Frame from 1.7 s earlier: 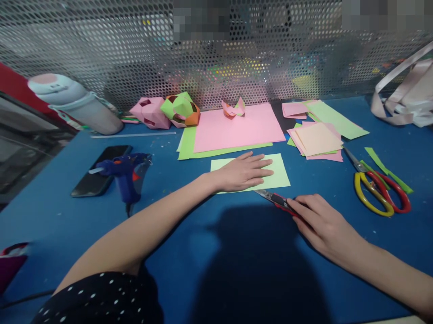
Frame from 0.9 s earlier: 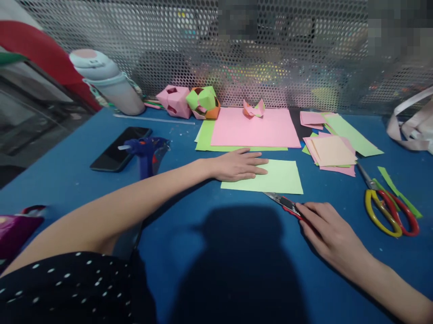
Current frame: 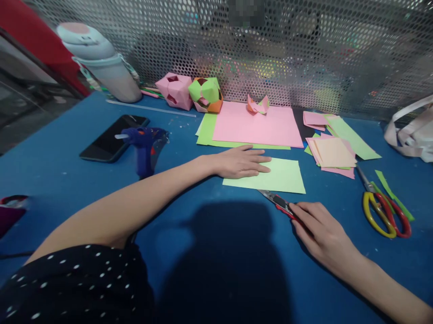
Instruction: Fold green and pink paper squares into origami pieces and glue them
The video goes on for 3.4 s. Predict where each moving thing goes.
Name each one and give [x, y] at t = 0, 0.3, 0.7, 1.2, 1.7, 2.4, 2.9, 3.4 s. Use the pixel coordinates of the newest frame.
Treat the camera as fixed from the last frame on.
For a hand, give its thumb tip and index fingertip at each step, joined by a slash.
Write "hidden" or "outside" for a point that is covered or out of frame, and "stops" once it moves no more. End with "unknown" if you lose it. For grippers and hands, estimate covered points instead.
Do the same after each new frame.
red utility knife: [283, 205] [281, 205] [276, 205] [271, 204] [265, 202] [259, 202] [254, 200] [246, 202]
right hand: [297, 222]/[287, 205] [292, 224]/[283, 206] [288, 223]/[279, 206] [283, 222]/[274, 205] [277, 221]/[269, 204] [270, 220]/[262, 203] [264, 217]/[256, 201] [261, 219]/[251, 203]

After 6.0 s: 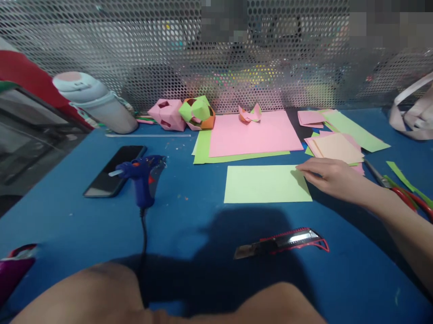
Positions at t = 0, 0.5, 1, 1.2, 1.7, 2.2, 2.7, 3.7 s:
light green paper sheet: [267, 184] [267, 183] [262, 176] [260, 174] [259, 177] [261, 177] stops

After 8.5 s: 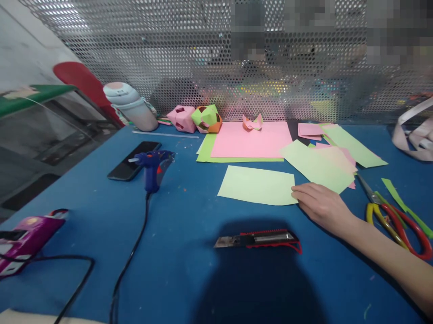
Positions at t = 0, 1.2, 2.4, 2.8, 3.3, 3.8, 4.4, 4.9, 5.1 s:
light green paper sheet: [258, 185] [256, 185] [261, 176] [259, 189] [260, 190] stops
right hand: [300, 199]/[292, 196] [302, 194]/[295, 189] [281, 168]/[278, 166] [280, 185]/[272, 182] [278, 198]/[267, 197] [275, 204]/[268, 205] [275, 206]/[267, 205] [279, 209]/[272, 207] [284, 213]/[276, 210]

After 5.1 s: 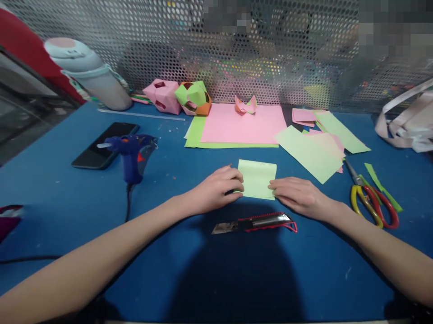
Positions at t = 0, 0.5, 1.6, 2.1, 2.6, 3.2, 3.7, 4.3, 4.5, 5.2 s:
left hand: [240, 193]/[242, 193] [240, 193]/[242, 194] [226, 183]/[242, 189] [229, 185]/[239, 193] [236, 196]/[248, 194] [254, 215]/[246, 215] [260, 222]/[265, 208] [259, 223]/[262, 209] [259, 223]/[261, 210] [258, 222]/[258, 209]
right hand: [280, 198]/[273, 195] [280, 199]/[272, 197] [283, 198]/[272, 199] [283, 199]/[273, 200] [283, 200]/[273, 199] [279, 198]/[271, 200] [263, 213]/[244, 184] [263, 211]/[242, 180] [248, 195]/[234, 170] [281, 197]/[271, 165]

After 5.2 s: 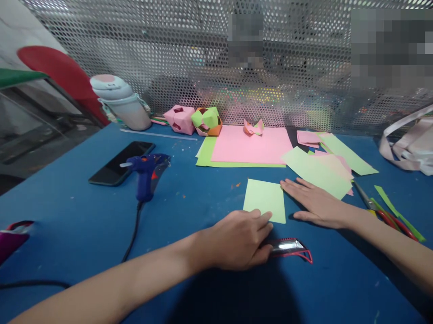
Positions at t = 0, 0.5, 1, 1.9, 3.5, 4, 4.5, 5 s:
red utility knife: [275, 248] [275, 248] [275, 248] [275, 248] [275, 248] [275, 248] [275, 248] [278, 233]
light green paper sheet: [265, 200] [264, 202] [267, 201] [264, 178] [256, 172] stops
left hand: [271, 249]/[269, 233] [271, 248]/[270, 230] [257, 210]/[260, 208] [252, 166]/[251, 166] [245, 180]/[244, 171] [244, 180]/[244, 171] [244, 180]/[243, 170] [248, 182]/[246, 167]
right hand: [292, 220]/[280, 186] [255, 208]/[242, 182] [275, 196]/[268, 180] [290, 166]/[286, 158] unknown

